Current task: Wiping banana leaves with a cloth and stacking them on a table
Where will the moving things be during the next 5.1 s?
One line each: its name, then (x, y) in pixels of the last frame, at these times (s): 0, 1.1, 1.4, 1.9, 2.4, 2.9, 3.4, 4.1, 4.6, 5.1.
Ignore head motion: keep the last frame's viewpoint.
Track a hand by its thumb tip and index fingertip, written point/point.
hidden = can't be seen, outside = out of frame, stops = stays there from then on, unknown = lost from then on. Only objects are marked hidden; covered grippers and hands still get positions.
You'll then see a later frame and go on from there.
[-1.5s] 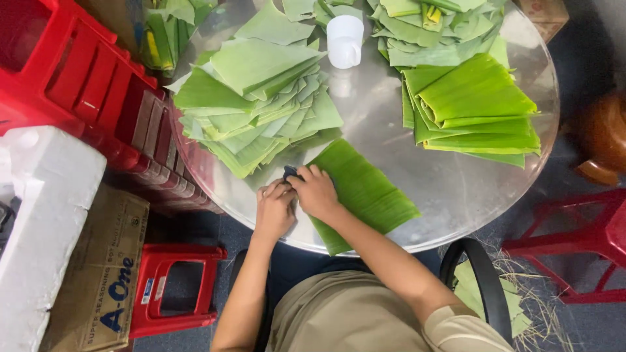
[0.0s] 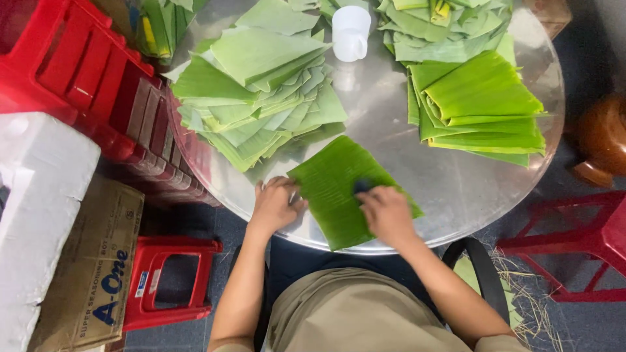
dark blue cloth: (365, 188) (380, 165) (383, 167) (373, 171) (356, 231) (381, 181) (381, 183) (514, 225) (493, 222) (473, 215)
glossy green banana leaf piece: (347, 193) (353, 203) (350, 202) (345, 192) (354, 189) (348, 193) (350, 195) (477, 165) (478, 88) (478, 88)
left hand: (305, 203)/(302, 191) (328, 181)/(324, 150) (327, 180)/(323, 150) (318, 209)/(303, 182) (307, 229)/(302, 186) (313, 212)/(300, 189) (312, 195)/(298, 171) (419, 122)/(450, 119) (408, 87)/(406, 69) (260, 75)/(259, 71)
right hand: (364, 206)/(362, 197) (342, 169)/(332, 165) (350, 165)/(337, 156) (349, 163)/(337, 148) (335, 245)/(310, 231) (350, 180)/(336, 169) (363, 173)/(354, 156) (532, 205)/(550, 193) (513, 204)/(521, 192) (491, 197)/(499, 183)

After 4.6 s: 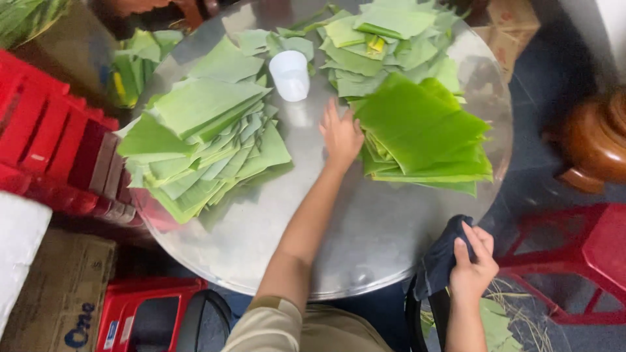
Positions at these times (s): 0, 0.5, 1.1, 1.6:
dark blue cloth: (441, 257) (421, 250) (401, 258) (303, 231)
pale green banana leaf piece: (203, 103) (204, 98) (306, 225) (317, 226)
left hand: (351, 122)/(347, 105) (205, 125)/(205, 121) (289, 283)/(293, 280) (264, 254)/(253, 223)
right hand: (459, 238)/(466, 224) (437, 230)/(443, 216) (415, 238)/(421, 223) (271, 235)/(262, 226)

